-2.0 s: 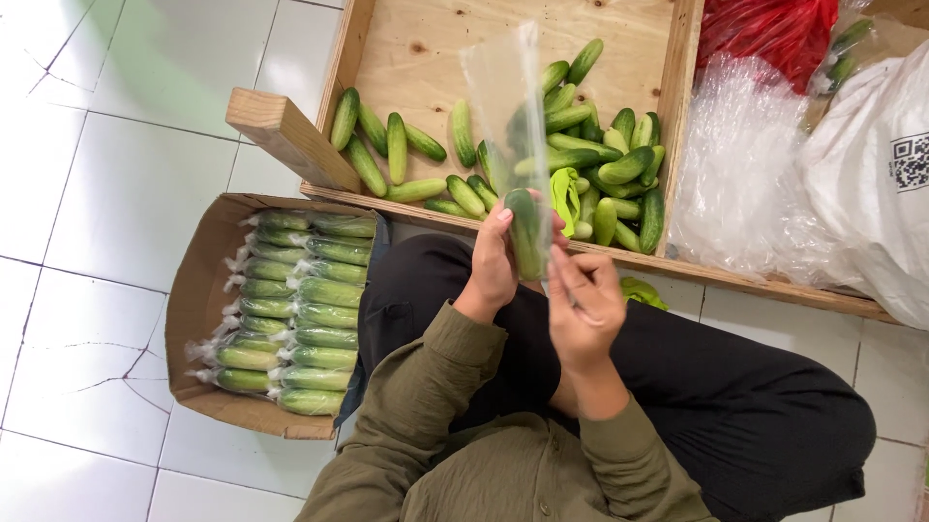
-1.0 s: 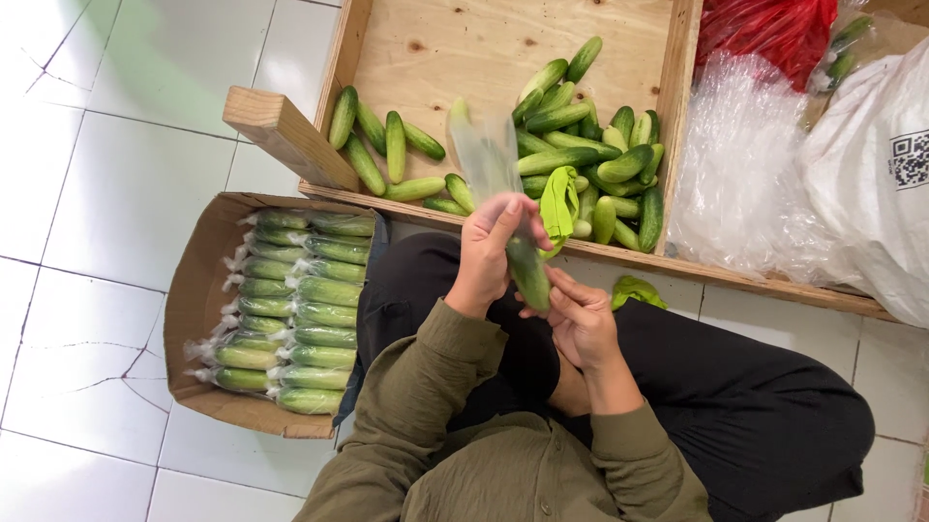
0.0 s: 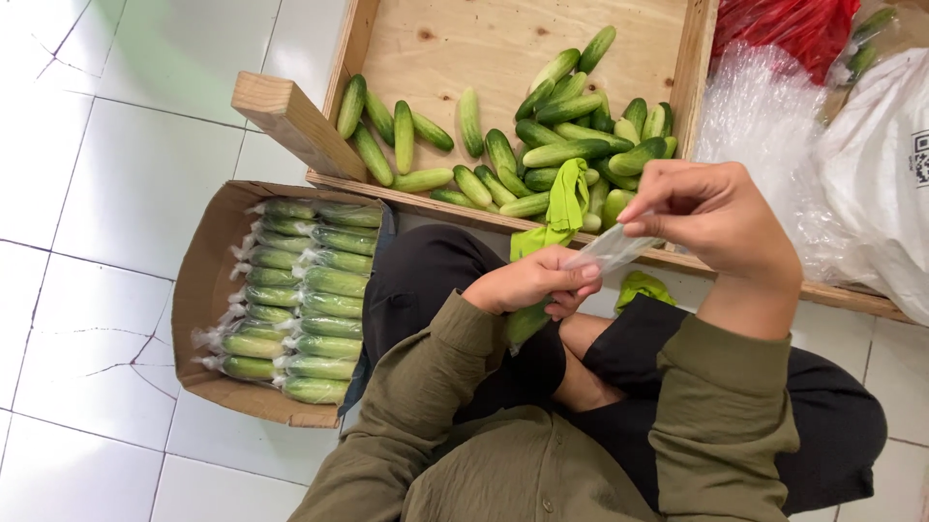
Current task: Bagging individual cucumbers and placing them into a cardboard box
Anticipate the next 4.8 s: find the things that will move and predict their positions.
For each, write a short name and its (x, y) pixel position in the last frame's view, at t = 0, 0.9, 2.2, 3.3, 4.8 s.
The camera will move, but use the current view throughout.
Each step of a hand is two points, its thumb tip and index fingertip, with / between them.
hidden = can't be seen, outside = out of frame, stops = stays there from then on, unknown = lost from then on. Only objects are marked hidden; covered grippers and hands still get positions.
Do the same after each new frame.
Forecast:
cucumber in clear plastic bag: (531, 315) (541, 294) hidden (586, 242) (555, 260)
left hand: (598, 272)/(576, 297) (594, 253)/(580, 277) (650, 206)/(638, 204) (594, 217)/(594, 203) (592, 210)/(595, 193)
right hand: (622, 229)/(623, 217) (648, 217)/(658, 212) (601, 215)/(610, 201) (600, 202)/(608, 206) (615, 203)/(611, 206)

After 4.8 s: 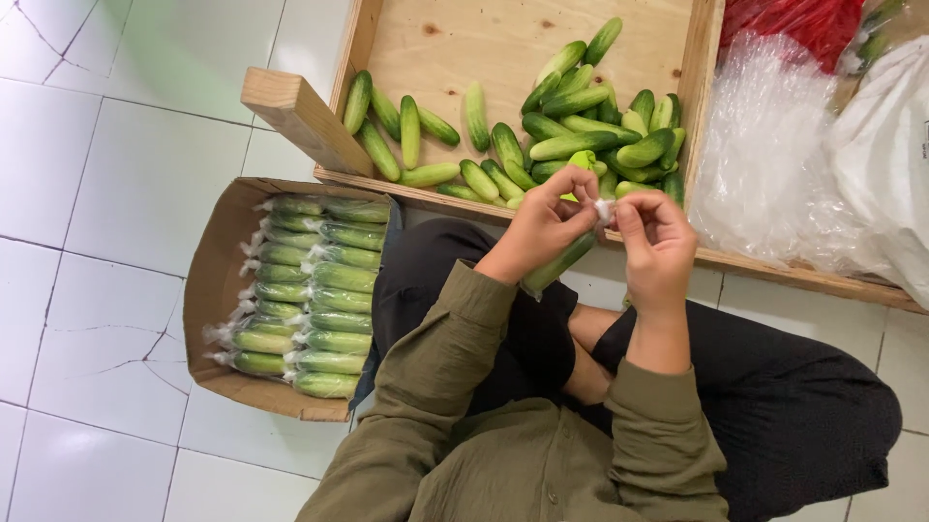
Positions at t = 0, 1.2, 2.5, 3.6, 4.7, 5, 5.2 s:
cucumber in clear plastic bag: (560, 261) (569, 261) (537, 219) (327, 231) (267, 325) stops
left hand: (598, 210)/(600, 193) (597, 216)/(605, 211) (504, 152)/(525, 179) (310, 287)/(313, 282) (261, 343)/(238, 336) (281, 338)/(258, 333) (292, 331)/(261, 320)
right hand: (621, 203)/(617, 206) (657, 187)/(653, 198) (571, 215)/(556, 236) (335, 216)/(331, 245) (296, 332)/(291, 327) (283, 326)/(279, 316) (278, 304)/(265, 295)

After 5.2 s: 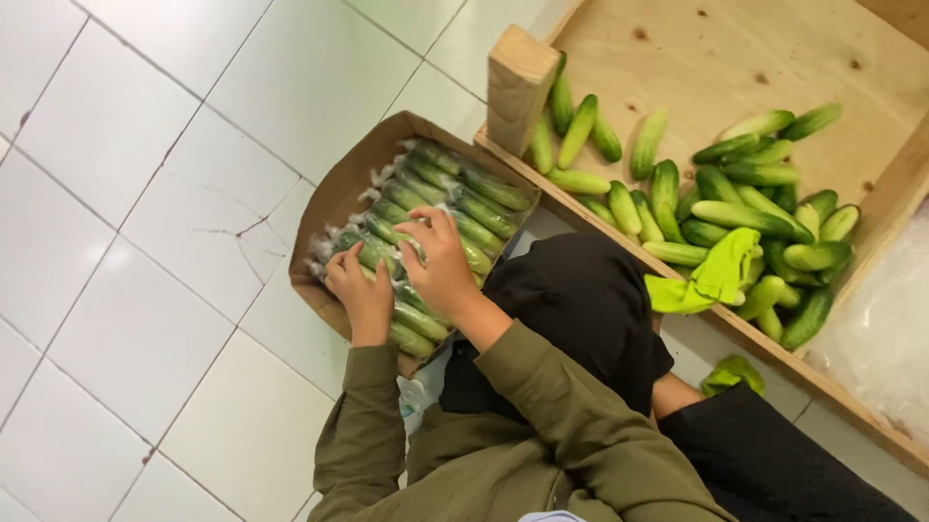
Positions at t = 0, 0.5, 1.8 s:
loose green cucumber: (665, 194) (665, 194) (718, 201)
left hand: (384, 267)/(363, 246) (616, 259)/(624, 240) (743, 201)/(721, 197)
right hand: (402, 245)/(396, 233) (692, 284)/(711, 271) (732, 317)/(730, 304)

